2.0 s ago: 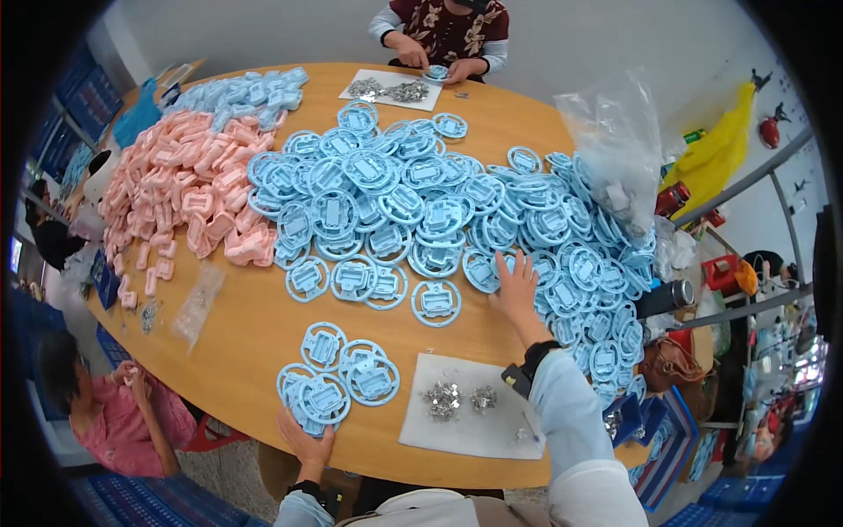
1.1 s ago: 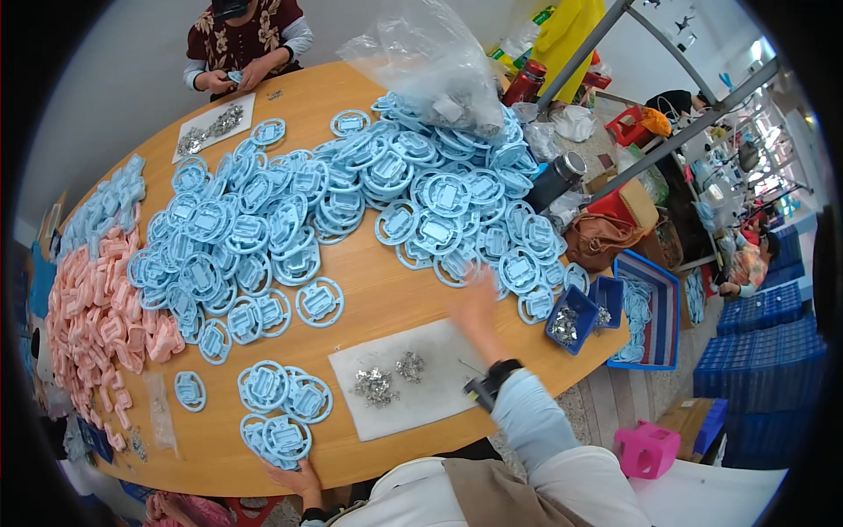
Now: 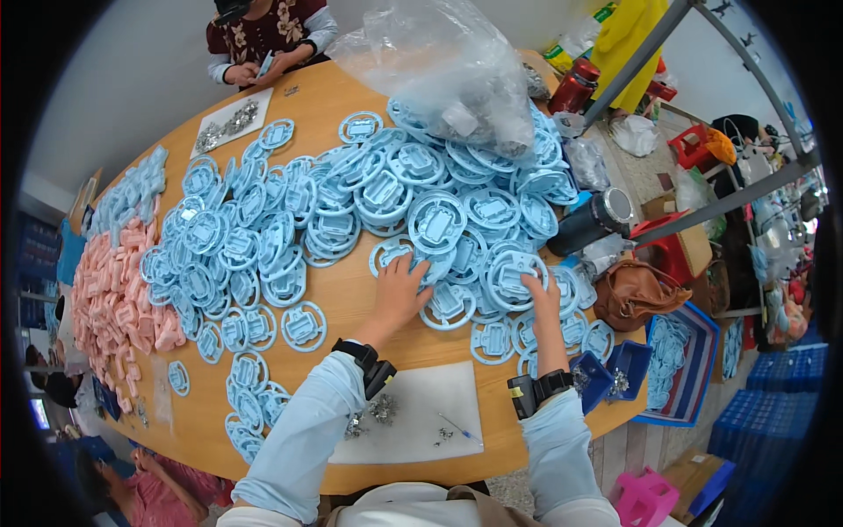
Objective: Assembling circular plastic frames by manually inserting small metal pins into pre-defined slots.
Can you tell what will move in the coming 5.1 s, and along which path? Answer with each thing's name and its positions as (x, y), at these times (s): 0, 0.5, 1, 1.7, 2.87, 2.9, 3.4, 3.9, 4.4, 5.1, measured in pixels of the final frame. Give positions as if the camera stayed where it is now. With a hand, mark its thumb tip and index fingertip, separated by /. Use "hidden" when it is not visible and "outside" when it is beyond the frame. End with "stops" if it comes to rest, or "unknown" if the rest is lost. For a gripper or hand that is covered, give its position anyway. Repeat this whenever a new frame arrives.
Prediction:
bunch of light blue circular frames: (514, 279) (405, 296) (266, 409) (259, 405) (259, 405) (259, 405) hidden hidden hidden hidden
bunch of light blue circular frames: (414, 258) (255, 350) (253, 401) (245, 396) hidden hidden hidden hidden hidden hidden
light blue circular plastic frame: hidden hidden (408, 345) (408, 345) (394, 336) (380, 337) (226, 397) hidden hidden hidden
light blue circular plastic frame: hidden hidden (487, 342) (487, 342) (455, 348) (440, 347) (263, 398) (263, 398) (263, 398) hidden
bunch of light blue circular frames: hidden hidden hidden (527, 330) (527, 330) (527, 330) (527, 330) (527, 330) (497, 341) (219, 391)
light blue circular plastic frame: hidden hidden hidden (597, 340) (597, 340) (597, 340) (597, 340) (597, 340) (582, 323) (552, 284)
light blue circular plastic frame: hidden hidden hidden hidden (572, 344) (572, 344) (572, 344) (572, 344) (548, 337) (546, 358)
left hand: (430, 290)/(427, 261) (249, 362)/(250, 353) (241, 411)/(234, 405) (217, 385)/(202, 373) (401, 352)/(386, 318) (388, 352)/(371, 320) (232, 398)/(210, 385) (464, 354)/(474, 324) (488, 334)/(497, 324) (227, 400)/(227, 397)
right hand: (525, 277)/(530, 268) (417, 308)/(419, 286) (274, 404)/(273, 393) (325, 398)/(334, 365) (443, 364)/(469, 325) (428, 367)/(449, 326) (439, 336)/(441, 315) (548, 337)/(568, 306) (535, 338)/(549, 315) (553, 313)/(558, 295)

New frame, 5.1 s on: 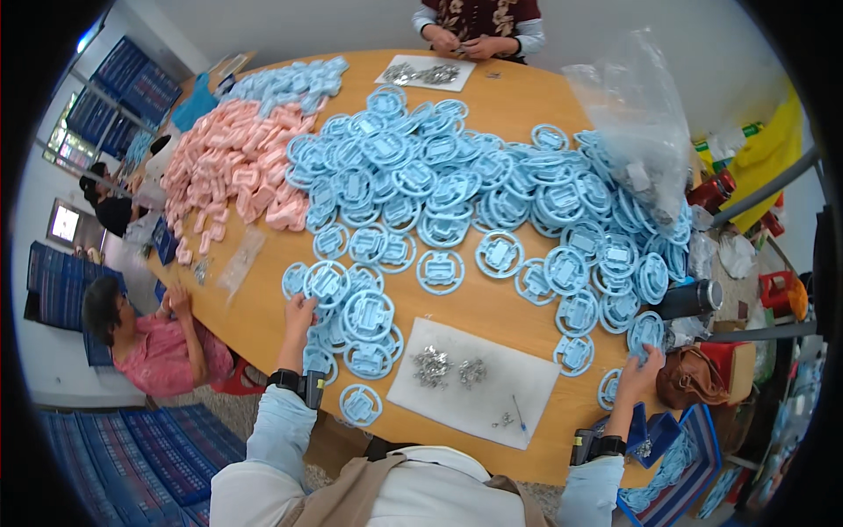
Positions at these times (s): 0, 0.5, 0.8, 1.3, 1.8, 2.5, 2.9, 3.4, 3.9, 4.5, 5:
light blue circular plastic frame: (645, 335) (368, 304) (384, 286) (384, 286) (384, 286) hidden hidden hidden hidden hidden hidden
light blue circular plastic frame: (573, 353) (573, 353) (573, 353) (582, 352) (532, 352) (302, 309) (299, 312) stops
left hand: (315, 298)/(314, 296) (363, 411)/(336, 376) (341, 374)/(316, 347) (361, 354)/(341, 328) (525, 362)/(523, 347) (288, 306)/(291, 303) (286, 314)/(288, 309) (283, 317)/(288, 315) (281, 322)/(284, 319) (282, 323)/(285, 320) (282, 316)/(275, 311)
right hand: (633, 360)/(644, 347) (401, 319)/(414, 292) (552, 347)/(576, 332) (571, 357)/(599, 343) (532, 368)/(553, 349) (612, 373)/(612, 371) (609, 371)/(608, 370) (599, 366)/(598, 364) (600, 377)/(601, 371) (611, 373)/(612, 369) (587, 386)/(616, 370)

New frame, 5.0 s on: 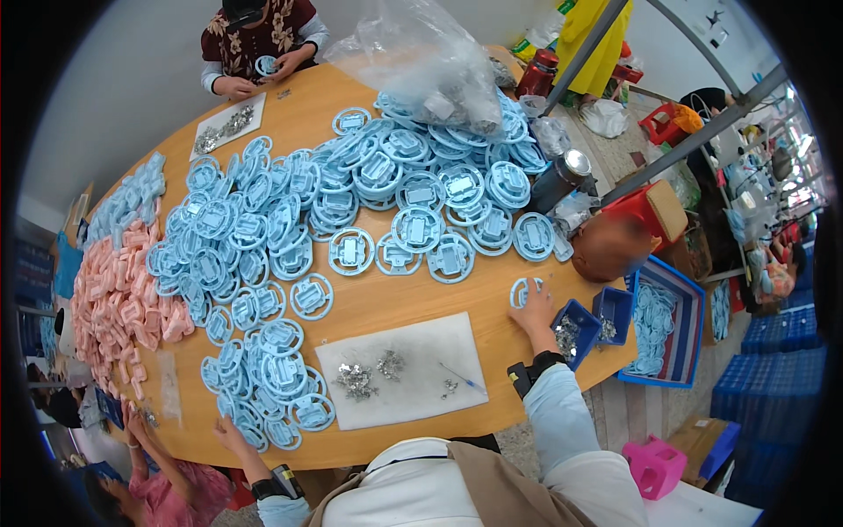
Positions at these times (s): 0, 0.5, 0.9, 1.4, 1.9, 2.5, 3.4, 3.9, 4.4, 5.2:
light blue circular plastic frame: (528, 295) (502, 304) (407, 319) (297, 378) (232, 409) (238, 410) hidden hidden hidden hidden
light blue circular plastic frame: (533, 237) (533, 237) (533, 237) (529, 236) (496, 255) (239, 388) hidden hidden hidden hidden
light blue circular plastic frame: (450, 257) (450, 257) (450, 257) (450, 257) (450, 257) (450, 257) (439, 261) (286, 348) hidden hidden
bunch of light blue circular frames: hidden hidden hidden hidden hidden (485, 236) (485, 236) (485, 236) (480, 238) (397, 294)
left hand: (224, 413)/(218, 413) (400, 350)/(392, 334) (386, 310)/(388, 298) (243, 359)/(246, 349) (234, 411)/(225, 417) (269, 430)/(251, 438) (261, 394)/(239, 402) (256, 397)/(236, 405) (256, 413)/(239, 425) (260, 415)/(242, 426)
right hand: (511, 311)/(529, 281) (491, 310)/(515, 288) (479, 280)/(488, 269) (530, 243)/(530, 249) (510, 274)/(512, 278) (282, 391)/(272, 386) (433, 262)/(461, 249) (291, 356)/(293, 325) (469, 262)/(491, 254) (419, 300)/(418, 281)

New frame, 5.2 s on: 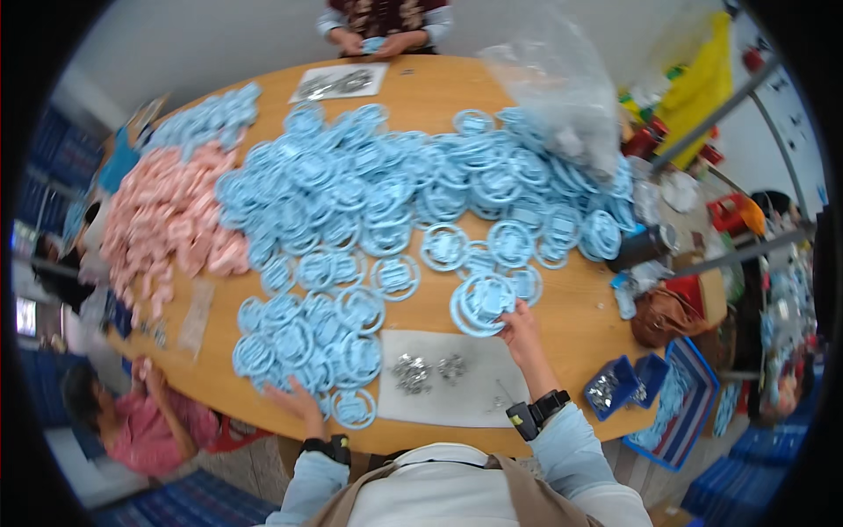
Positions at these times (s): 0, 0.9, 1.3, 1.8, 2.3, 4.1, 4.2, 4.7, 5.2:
bunch of light blue circular frames: (483, 303) (304, 345) (304, 345) (304, 345) (304, 345) (304, 345) (304, 345) hidden hidden
light blue circular plastic frame: (522, 285) (518, 284) (516, 282) (516, 286) (450, 295) hidden hidden hidden hidden
bunch of light blue circular frames: hidden hidden hidden hidden hidden (507, 311) (456, 323) (264, 339) (265, 360)
left hand: (288, 377)/(264, 382) (290, 379)/(264, 383) (339, 353)/(326, 340) (390, 326)/(384, 321) (387, 327)/(381, 320) (412, 359)/(405, 347) (420, 349)/(410, 336) (276, 353)/(253, 338) (288, 372)/(256, 362)
right hand: (498, 315)/(500, 297) (514, 296)/(536, 276) (503, 296)/(526, 270) (507, 298)/(531, 276) (442, 311)/(466, 281) (515, 315)/(519, 298) (468, 325)/(469, 305) (541, 277)/(540, 255) (580, 280)/(576, 282)

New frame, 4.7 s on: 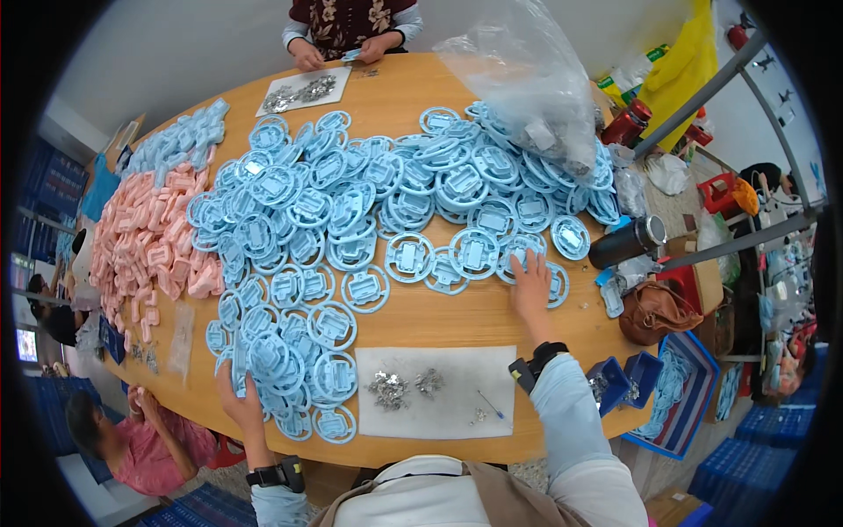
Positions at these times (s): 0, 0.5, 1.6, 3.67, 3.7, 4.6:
bunch of light blue circular frames: (241, 362) (246, 380) hidden hidden hidden hidden
left hand: (254, 375)/(230, 362) (270, 391)/(238, 383) (277, 415)/(261, 420) (272, 411)/(257, 414) (271, 411)/(257, 414) (299, 401)/(274, 401)
right hand: (519, 279)/(517, 256) (563, 278)/(559, 281) (420, 272)/(415, 255) (340, 360)/(325, 353) (353, 362)/(340, 355) (431, 467)/(428, 457)

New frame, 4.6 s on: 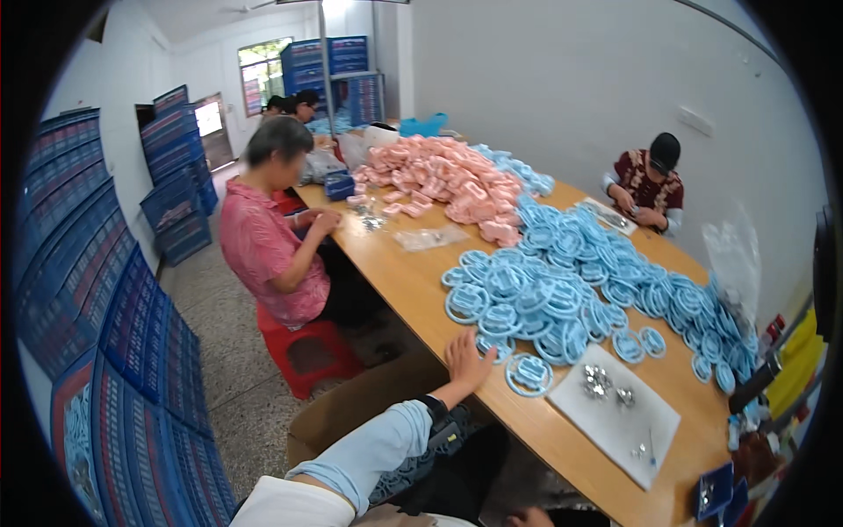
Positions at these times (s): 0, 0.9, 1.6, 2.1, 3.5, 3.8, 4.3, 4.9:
left hand: (490, 349)/(471, 329) (481, 360)/(463, 334) (484, 357)/(468, 327) (482, 355)/(462, 326) (300, 365)/(267, 366) (251, 365)/(225, 369) (248, 366)/(231, 377) (252, 382)/(244, 392)
right hand: (508, 515)/(512, 506) (527, 483)/(522, 466) outside (644, 495)/(677, 478) (643, 495)/(683, 480) (642, 495)/(682, 479) stops

